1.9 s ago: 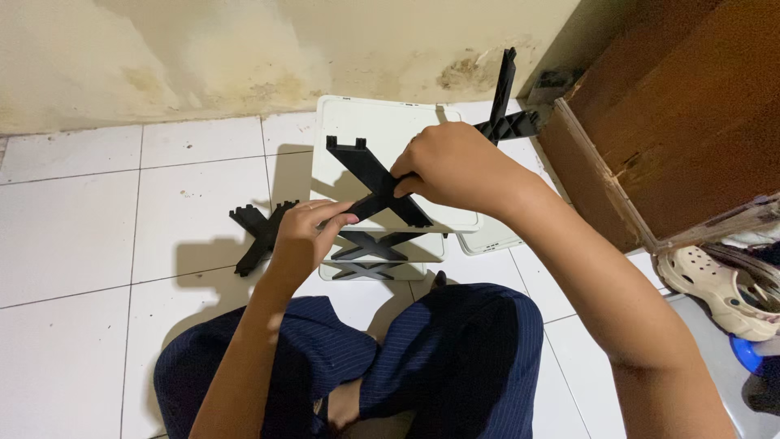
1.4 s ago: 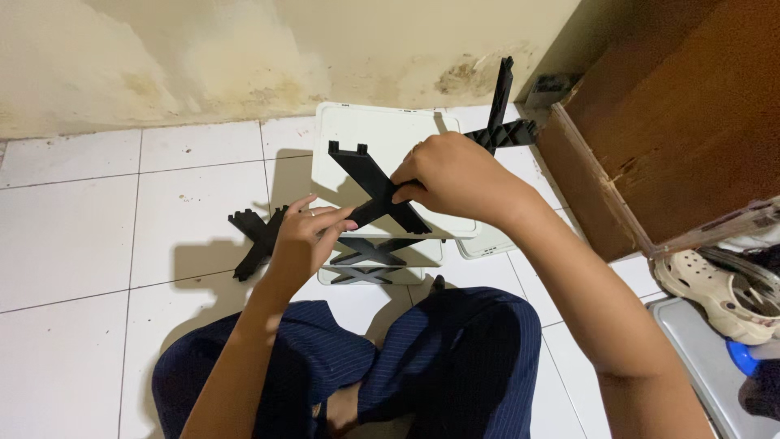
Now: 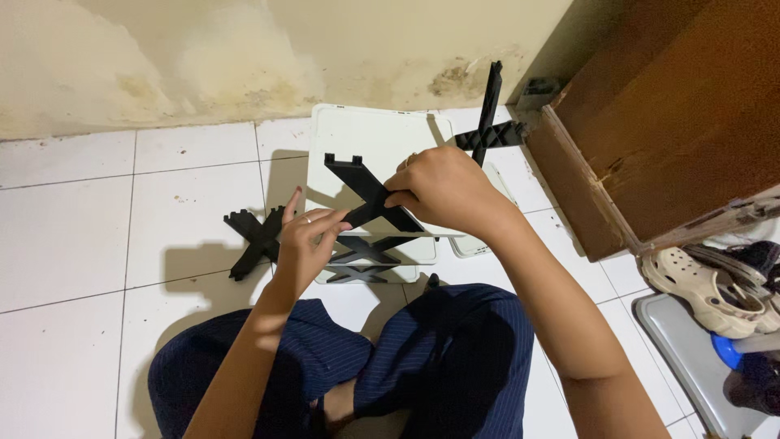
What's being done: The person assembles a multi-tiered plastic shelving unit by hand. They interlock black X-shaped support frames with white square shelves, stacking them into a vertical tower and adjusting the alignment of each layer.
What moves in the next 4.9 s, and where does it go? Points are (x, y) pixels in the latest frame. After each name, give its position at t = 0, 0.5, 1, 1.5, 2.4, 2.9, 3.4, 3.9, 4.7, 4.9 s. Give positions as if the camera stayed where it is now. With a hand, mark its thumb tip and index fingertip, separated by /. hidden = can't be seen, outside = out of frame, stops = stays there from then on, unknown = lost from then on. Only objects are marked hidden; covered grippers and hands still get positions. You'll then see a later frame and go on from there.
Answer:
black X-shaped support frame: (379, 201) (379, 199) (376, 195) (373, 197) (378, 194) (430, 195) (467, 185) (468, 178) (471, 119) (456, 100)
left hand: (341, 222)/(347, 214) (341, 221)/(349, 210) (338, 213)/(345, 206) (337, 217)/(343, 211) (302, 173)/(316, 186) (344, 221)/(353, 231) (398, 247)/(398, 274) (312, 180)/(309, 168) (353, 249)/(354, 236) (391, 281)/(388, 252)
right hand: (394, 204)/(398, 196) (391, 203)/(391, 191) (387, 198)/(388, 185) (386, 198)/(384, 185) (420, 261)/(428, 236) (426, 223)/(463, 195) (458, 214)/(462, 195) (431, 249)/(453, 220) (488, 179)/(478, 170) (480, 152)/(473, 145)

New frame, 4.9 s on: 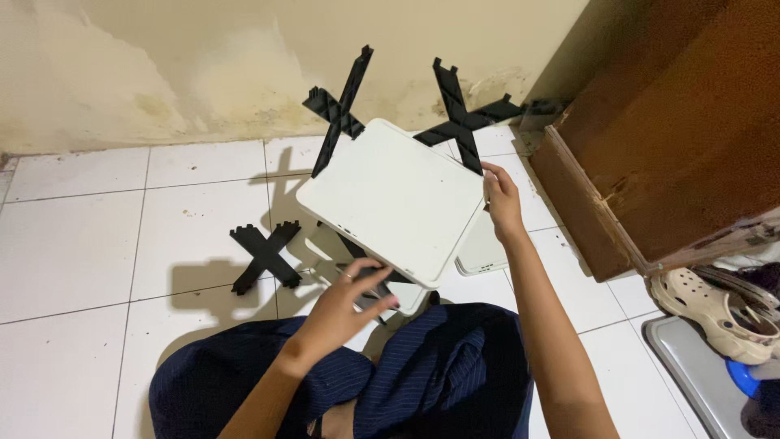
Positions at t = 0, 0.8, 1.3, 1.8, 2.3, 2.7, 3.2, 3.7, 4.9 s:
black X-shaped support frame: (266, 251) (266, 251) (263, 259) (250, 242) (287, 217) (423, 229) (418, 213) (397, 219) (395, 235)
left hand: (394, 304)/(392, 274) (342, 264)/(337, 229) (256, 288)/(244, 272) (243, 279)/(229, 269) (269, 244)/(252, 222) (375, 242)/(375, 212) (347, 239)/(350, 216) (344, 239)/(354, 222) (357, 240)/(364, 232)
right hand: (485, 174)/(477, 166) (470, 223)/(484, 204) (481, 248)/(471, 244) (474, 248)/(460, 248) (475, 243)/(465, 230) (398, 226)/(389, 203) (401, 212)/(388, 200) (383, 225)/(376, 224) (379, 244)/(371, 235)

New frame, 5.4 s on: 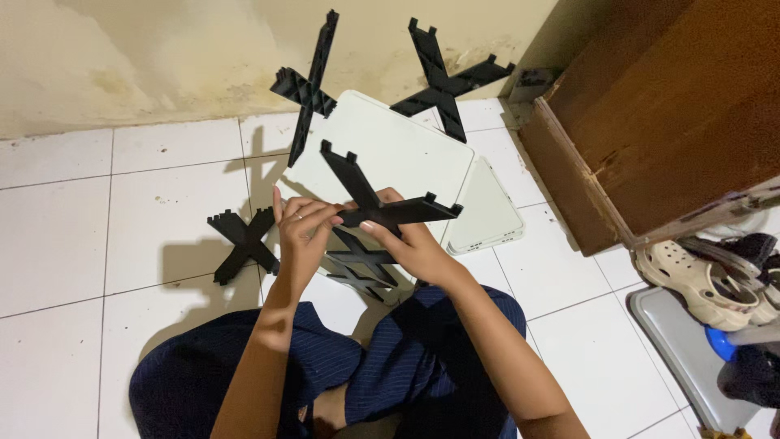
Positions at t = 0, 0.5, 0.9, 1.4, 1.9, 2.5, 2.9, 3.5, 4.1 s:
white and black tiered shelving unit: (374, 205) (374, 205) (374, 205) (374, 205) (374, 205) (374, 205) (375, 200) (368, 200) (374, 225)
black X-shaped support frame: (442, 91) (442, 91) (442, 91) (442, 91) (442, 91) (442, 91) (438, 80) (421, 81) hidden
black X-shaped support frame: (375, 213) (374, 214) (378, 210) (378, 210) (378, 210) (378, 210) (382, 195) (376, 196) hidden
white square shelf panel: (485, 207) (485, 207) (485, 207) (491, 200) (523, 187) (761, 76) (779, 62) (769, 57) hidden
left hand: (338, 216)/(342, 208) (338, 217)/(339, 207) (340, 217)/(344, 209) (341, 218)/(344, 210) (344, 216)/(343, 209) (341, 212)/(341, 202) (288, 175)/(246, 143) (283, 185)/(292, 186) (380, 249)/(341, 168)
right hand: (364, 225)/(360, 210) (469, 222)/(468, 222) (461, 235)/(459, 243) (464, 230)/(463, 242) (498, 204)/(498, 206) (650, 211)/(665, 195) (622, 218)/(635, 215) (592, 228)/(595, 209) (440, 256)/(439, 238)

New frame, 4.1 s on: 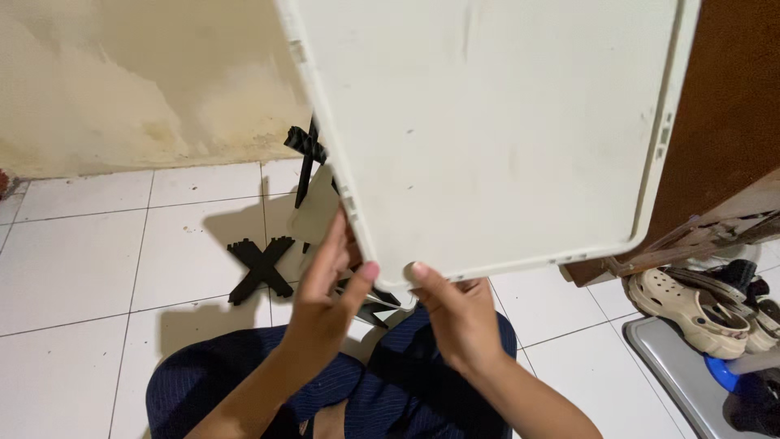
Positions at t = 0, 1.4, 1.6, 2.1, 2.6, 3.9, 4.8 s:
white square shelf panel: (487, 110) (477, 159) (479, 121) (400, 127) (391, 134) (391, 144) (391, 145)
left hand: (368, 261)/(340, 200) (317, 193)/(323, 168) (349, 208)/(345, 173) (293, 170)/(322, 176) (315, 166)/(342, 186) (326, 173)/(346, 194) (325, 170)/(345, 193)
right hand: (418, 269)/(418, 256) (567, 235)/(556, 220) (538, 186)/(531, 176) (479, 167)/(477, 155) (470, 160)/(468, 148) (471, 176)/(471, 168) (455, 220)/(462, 186)

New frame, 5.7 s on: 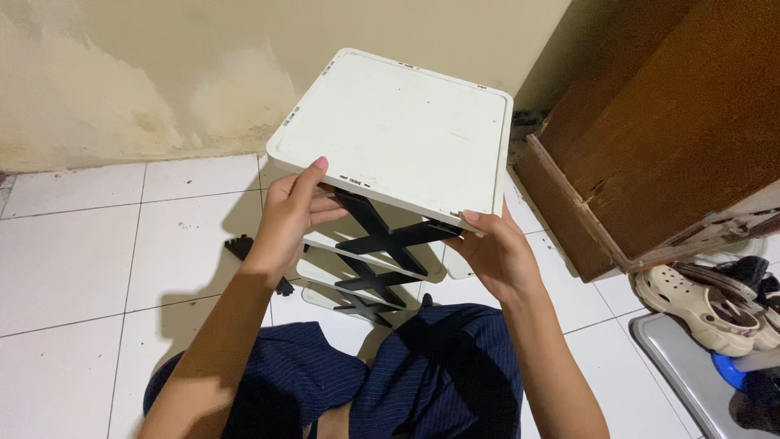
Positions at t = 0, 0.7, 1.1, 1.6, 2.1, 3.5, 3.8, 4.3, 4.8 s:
white and black tiered shelving unit: (368, 252) (368, 252) (368, 252) (368, 252) (368, 252) (384, 221) (378, 222) (381, 224) (387, 228)
black X-shaped support frame: (384, 239) (384, 239) (384, 239) (384, 239) (384, 239) (420, 224) (438, 206) hidden hidden
white square shelf panel: (395, 133) (401, 134) (395, 132) (392, 128) (394, 132) (398, 122) (388, 121) (406, 139) (411, 136)
left hand: (321, 160)/(343, 179) (326, 164)/(346, 184) (324, 162)/(346, 178) (334, 163)/(344, 181) (332, 171)/(339, 179) (315, 252)/(330, 227) (351, 268)/(366, 248) (451, 299)/(455, 265) (377, 275)/(335, 247)
right hand: (465, 215)/(469, 172) (465, 221)/(479, 171) (464, 215)/(473, 172) (462, 215)/(465, 176) (463, 216)/(457, 195) (457, 255)/(454, 236) (470, 221)/(463, 197) (465, 192)/(462, 184) (482, 199)/(488, 183)

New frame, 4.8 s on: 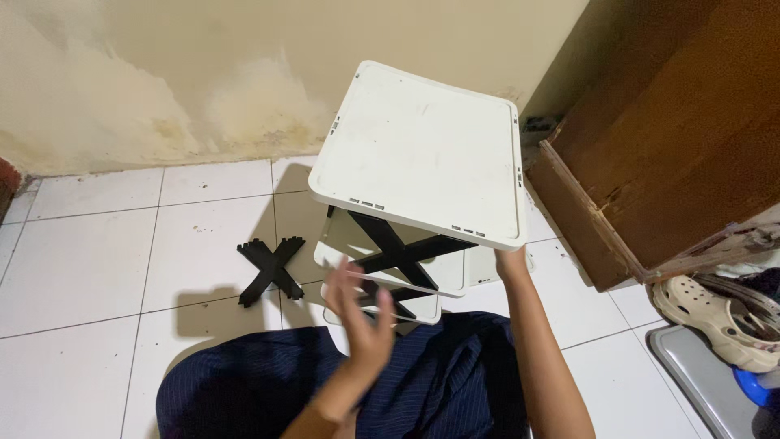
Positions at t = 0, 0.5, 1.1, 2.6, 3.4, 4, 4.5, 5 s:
white and black tiered shelving unit: (397, 240) (399, 247) (399, 247) (396, 245) (379, 245) stops
white square shelf panel: (423, 150) (424, 151) (429, 154) (421, 151) (399, 157) stops
left hand: (386, 289)/(345, 259) (350, 202)/(363, 217) (353, 196)/(351, 203) (331, 246)/(322, 220) (436, 297)/(366, 295) (337, 306)/(277, 281) (305, 209)/(319, 172) (314, 217)/(319, 190)
right hand: (493, 215)/(500, 198) (532, 230)/(506, 250) (523, 233)/(495, 264) (456, 299)/(452, 279) (464, 228)/(467, 214) (551, 196)/(548, 168) (434, 243)/(425, 209) (430, 243)/(427, 220)

